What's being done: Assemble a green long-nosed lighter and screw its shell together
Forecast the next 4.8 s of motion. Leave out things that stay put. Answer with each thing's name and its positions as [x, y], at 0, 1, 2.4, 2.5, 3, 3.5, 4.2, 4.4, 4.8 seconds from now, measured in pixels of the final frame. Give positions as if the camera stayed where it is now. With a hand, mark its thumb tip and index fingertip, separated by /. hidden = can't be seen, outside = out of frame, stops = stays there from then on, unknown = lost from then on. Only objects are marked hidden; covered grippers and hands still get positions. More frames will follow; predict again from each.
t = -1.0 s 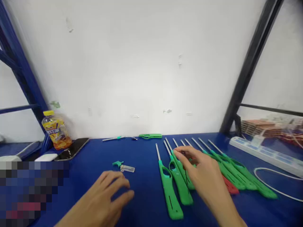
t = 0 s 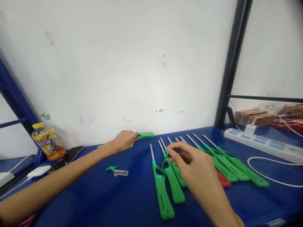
green lighter shell half with inner ribs: [145, 136] [126, 219] [123, 221] [123, 220] [124, 220] [126, 220] [128, 222] [129, 223] [126, 222]
green lighter shell cover half: [145, 134] [130, 208] [120, 197] stops
metal nozzle tube with teal collar and wired igniter: [101, 146] [101, 146] [113, 144] [113, 143] [110, 140] [78, 200] outside outside [51, 226]
left hand: [137, 143]/[136, 138] outside [115, 148]/[116, 142] unknown
right hand: [170, 150]/[168, 155] [146, 175]/[139, 181] [142, 220]/[135, 208] [141, 221]/[135, 208] [141, 222]/[136, 207] [144, 220]/[139, 209] [147, 217]/[139, 207] [147, 218]/[140, 209] [140, 208]/[136, 199]

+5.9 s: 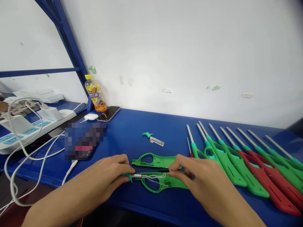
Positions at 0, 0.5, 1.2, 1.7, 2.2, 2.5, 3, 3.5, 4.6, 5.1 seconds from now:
metal nozzle tube with teal collar and wired igniter: [130, 177] [130, 177] [145, 177] [148, 175] [149, 172] [146, 171] [146, 170] [146, 170] [149, 174] [136, 177]
left hand: [129, 176]/[138, 181] [130, 176]/[140, 176] [145, 179]/[148, 182] [145, 175]/[146, 180] [145, 173]/[145, 180] [143, 172]/[143, 180] [144, 170]/[147, 174] [145, 169]/[147, 173] [147, 172]/[148, 179] [134, 179]/[138, 180]
right hand: [173, 170]/[174, 176] [172, 171]/[165, 181] [170, 169]/[166, 175] [169, 163]/[164, 164] [172, 162]/[166, 165] [172, 161]/[166, 164] [171, 164]/[165, 165] [174, 166]/[165, 164] [176, 182]/[168, 182] [174, 183]/[169, 183]

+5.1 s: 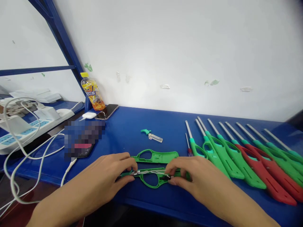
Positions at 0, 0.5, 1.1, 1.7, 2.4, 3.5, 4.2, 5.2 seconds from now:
metal nozzle tube with teal collar and wired igniter: [134, 173] [130, 172] [126, 172] [127, 173] [130, 173] [134, 173] [135, 173] [137, 172]
left hand: [132, 175]/[136, 176] [132, 173]/[134, 178] [130, 174]/[136, 165] [127, 174]/[131, 176] [127, 175]/[130, 182] [124, 173]/[136, 178] [121, 173]/[136, 174] [122, 175]/[138, 170]

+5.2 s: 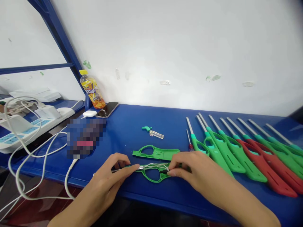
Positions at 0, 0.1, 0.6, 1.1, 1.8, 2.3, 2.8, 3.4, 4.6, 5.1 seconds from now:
metal nozzle tube with teal collar and wired igniter: [139, 168] [139, 168] [138, 169] [138, 168] [133, 169] [124, 171] [125, 171] [135, 169] stops
left hand: [124, 171]/[140, 166] [123, 171]/[140, 165] [123, 171]/[141, 167] [122, 169]/[141, 166] [129, 173]/[139, 169] [132, 171]/[137, 167] [133, 170]/[140, 167] [131, 170]/[139, 167] stops

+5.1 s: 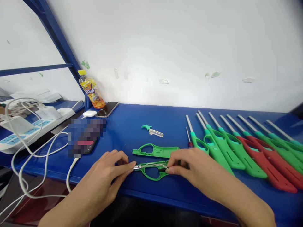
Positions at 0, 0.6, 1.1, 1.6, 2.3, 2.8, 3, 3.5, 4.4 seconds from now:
metal nozzle tube with teal collar and wired igniter: [136, 167] [139, 162] [137, 162] [132, 162] [125, 163] [106, 162] stops
small teal plastic trigger: [146, 127] [146, 127] [146, 127] [146, 127] [145, 126] [158, 166] stops
left hand: [129, 166]/[139, 168] [133, 159]/[139, 167] [138, 152]/[146, 148] [142, 142]/[147, 141] [139, 126]/[143, 125] [150, 163]/[158, 165] [148, 162]/[154, 168] [149, 162]/[153, 167] [148, 159]/[154, 166]

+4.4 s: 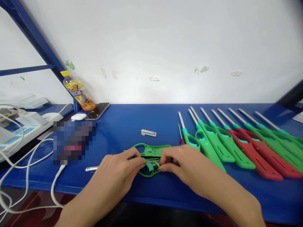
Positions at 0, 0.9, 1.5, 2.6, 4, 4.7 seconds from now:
left hand: [138, 161]/[145, 168] [137, 160]/[146, 167] [139, 160]/[144, 165] [138, 159]/[147, 163] [132, 163]/[149, 162] [132, 163]/[150, 164]

